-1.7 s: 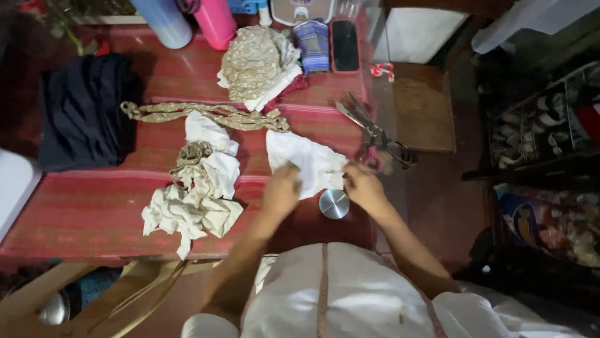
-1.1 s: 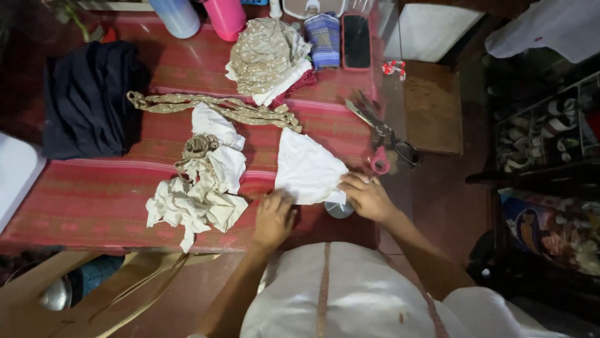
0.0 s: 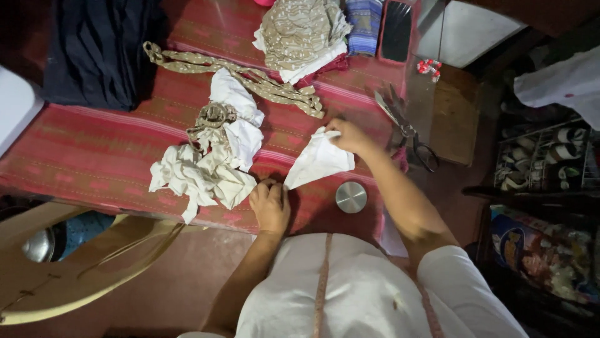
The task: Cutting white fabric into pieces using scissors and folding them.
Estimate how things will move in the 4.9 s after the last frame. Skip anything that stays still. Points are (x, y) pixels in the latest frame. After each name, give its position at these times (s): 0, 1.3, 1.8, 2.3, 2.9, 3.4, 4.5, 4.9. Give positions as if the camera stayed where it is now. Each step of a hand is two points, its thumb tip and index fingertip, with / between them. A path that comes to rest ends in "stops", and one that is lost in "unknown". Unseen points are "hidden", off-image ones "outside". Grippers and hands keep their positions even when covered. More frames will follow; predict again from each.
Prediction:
scissors with pink and black handles: (406, 132) (406, 132) (406, 132) (406, 132) (405, 133) (405, 152) (357, 188) (353, 184)
left hand: (286, 188)/(282, 188) (304, 161)/(297, 156) (317, 155)/(318, 154) (316, 141)/(316, 136) (339, 171)/(334, 147) (335, 170)/(333, 147) (339, 169)/(338, 168) (339, 169)/(340, 167)
right hand: (327, 140)/(324, 129) (308, 182)/(307, 157) (303, 194)/(307, 176) (305, 194)/(306, 175) (394, 160)/(414, 149) (399, 172)/(412, 171) (343, 205)/(346, 195) (359, 210)/(357, 220)

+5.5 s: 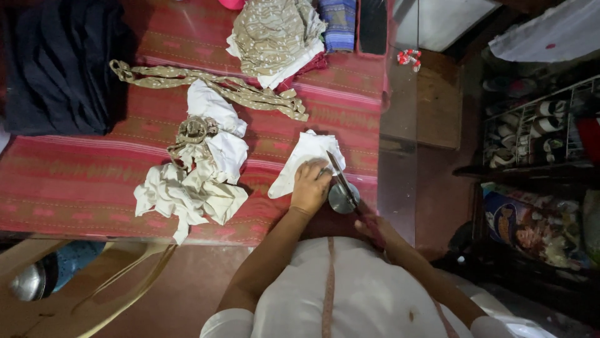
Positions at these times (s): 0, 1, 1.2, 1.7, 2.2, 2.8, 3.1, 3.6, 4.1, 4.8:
scissors with pink and black handles: (348, 191) (346, 183) (345, 183) (349, 179) (345, 178) (339, 169) (340, 168) (339, 164) stops
left hand: (332, 176)/(331, 173) (332, 178)/(333, 175) (331, 177)/(331, 175) (329, 178)/(327, 175) (328, 180)/(326, 178) (326, 186)/(326, 183) (325, 187)/(325, 184) (305, 145)/(299, 139) (308, 142)/(309, 142) (308, 146)/(312, 145)
right hand: (336, 208)/(343, 206) (353, 211)/(358, 203) (364, 205)/(359, 202) (359, 203)/(369, 208) (346, 202)/(354, 200) (342, 189)/(353, 190) (341, 192)/(358, 190) (347, 189)/(354, 186) (346, 186)/(350, 175) (339, 192)/(348, 181)

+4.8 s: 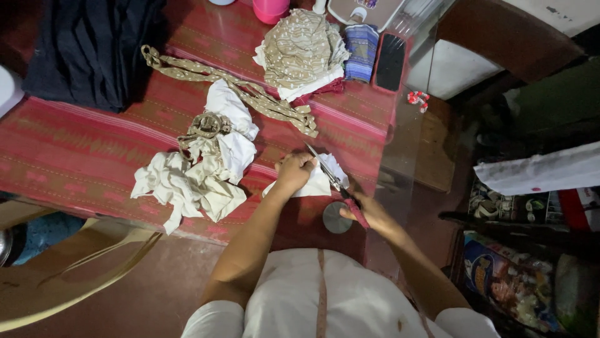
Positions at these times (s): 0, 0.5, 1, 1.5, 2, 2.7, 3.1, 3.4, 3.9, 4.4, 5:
white fabric piece: (307, 180) (300, 180) (300, 180) (300, 180) (309, 176) (368, 75) (313, 31) (312, 34) (315, 43) stops
scissors with pink and black handles: (337, 182) (359, 180) (382, 181) (377, 159) stops
small white fabric offcut: (335, 168) (330, 172) (303, 132) (182, 151) (183, 150) hidden hidden hidden hidden hidden hidden
white fabric piece: (232, 110) (232, 110) (232, 110) (232, 110) (232, 110) (232, 110) (232, 110) (232, 110) (232, 110) (232, 110) (252, 116)
left hand: (313, 162)/(316, 162) (308, 161)/(305, 159) (289, 150)/(288, 128) (209, 158)/(192, 146) (301, 183)/(299, 176) (285, 170)/(282, 157) (292, 171)/(287, 160) (295, 170)/(291, 156) (285, 174)/(282, 166) (213, 158)/(206, 143) (208, 161)/(201, 145)
right hand: (336, 211)/(345, 202) (351, 208)/(361, 200) (378, 200)/(387, 205) (369, 187)/(382, 183) (310, 188)/(311, 182) (386, 66)/(391, 63) (268, 59)/(284, 44) (276, 49)/(291, 24) (272, 81)/(279, 56) (284, 104)/(282, 106) (264, 101)/(267, 95)

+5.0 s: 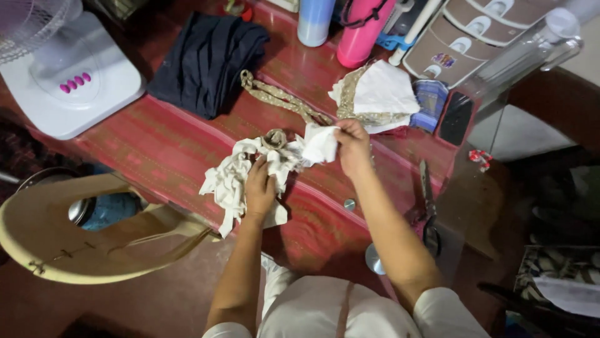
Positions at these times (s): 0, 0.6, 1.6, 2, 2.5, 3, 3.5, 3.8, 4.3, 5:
white fabric piece: (319, 144) (349, 182) (383, 208) (358, 207) (355, 218) (350, 209) (338, 206) (335, 205) (345, 197) (345, 207)
left hand: (271, 175)/(268, 160) (350, 216)/(354, 197) (342, 207)/(337, 196) (340, 218)/(340, 203) (347, 206)/(349, 189) (339, 257)/(332, 243) (324, 248)/(317, 246) (314, 243)/(307, 239) (309, 220)/(308, 221) (309, 228)/(310, 219)
right hand: (333, 133)/(337, 128) (367, 202)/(366, 183) (349, 230)/(360, 206) (388, 202)/(402, 189) (379, 244)/(382, 228) (377, 233)/(373, 223) (334, 179)/(336, 173) (338, 179)/(339, 172) (359, 185)/(358, 178) (365, 203)/(372, 202)

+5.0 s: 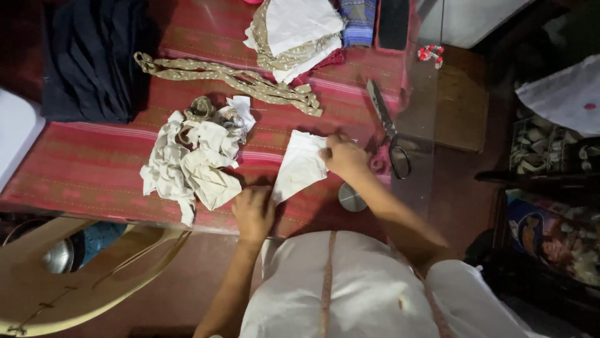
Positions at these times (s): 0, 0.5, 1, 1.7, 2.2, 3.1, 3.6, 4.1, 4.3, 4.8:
white fabric piece: (302, 164) (302, 165) (297, 164) (304, 156) (308, 155) (299, 156) (301, 156) (295, 156) stops
left hand: (273, 199)/(270, 190) (273, 201)/(265, 200) (271, 188)/(272, 184) (298, 171)/(298, 155) (300, 177)/(295, 173) (308, 195)/(288, 176) (284, 188)/(282, 179) (268, 196)/(268, 191) (264, 195)/(266, 191) (265, 203)/(268, 201)
right hand: (322, 153)/(331, 148) (322, 145)/(324, 142) (312, 162)/(309, 157) (314, 179)/(309, 170) (360, 160)/(366, 152) (313, 168)/(310, 154) (313, 137)/(318, 126) (302, 137)/(307, 111) (298, 149)/(294, 140) (311, 158)/(306, 140)

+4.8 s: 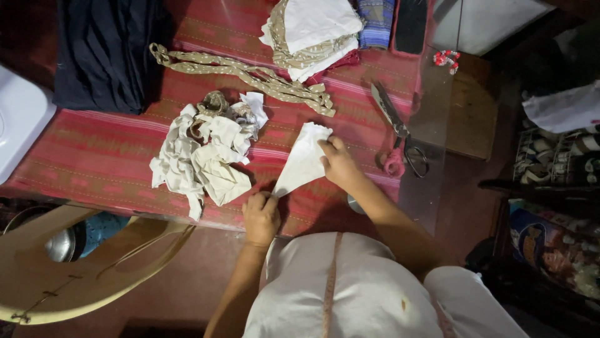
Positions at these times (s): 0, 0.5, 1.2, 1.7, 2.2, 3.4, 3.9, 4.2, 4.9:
scissors with pink and black handles: (400, 130) (400, 130) (400, 130) (400, 130) (400, 130) (407, 174) (388, 219) (389, 221) (382, 206)
white fabric piece: (305, 158) (314, 156) (333, 169) (331, 171) (330, 170) (334, 158) stops
left hand: (273, 202)/(277, 200) (299, 151)/(294, 139) (317, 168)/(318, 154) (295, 156)/(294, 154) (231, 146)/(234, 150) (348, 185)/(351, 167) stops
right hand: (321, 158)/(318, 141) (300, 183)/(300, 161) (318, 200)/(323, 165) (318, 201)/(323, 166) (328, 190)/(328, 164) (395, 198)/(413, 193) (394, 250)/(396, 249) (395, 238)/(396, 235) (378, 221)/(382, 213)

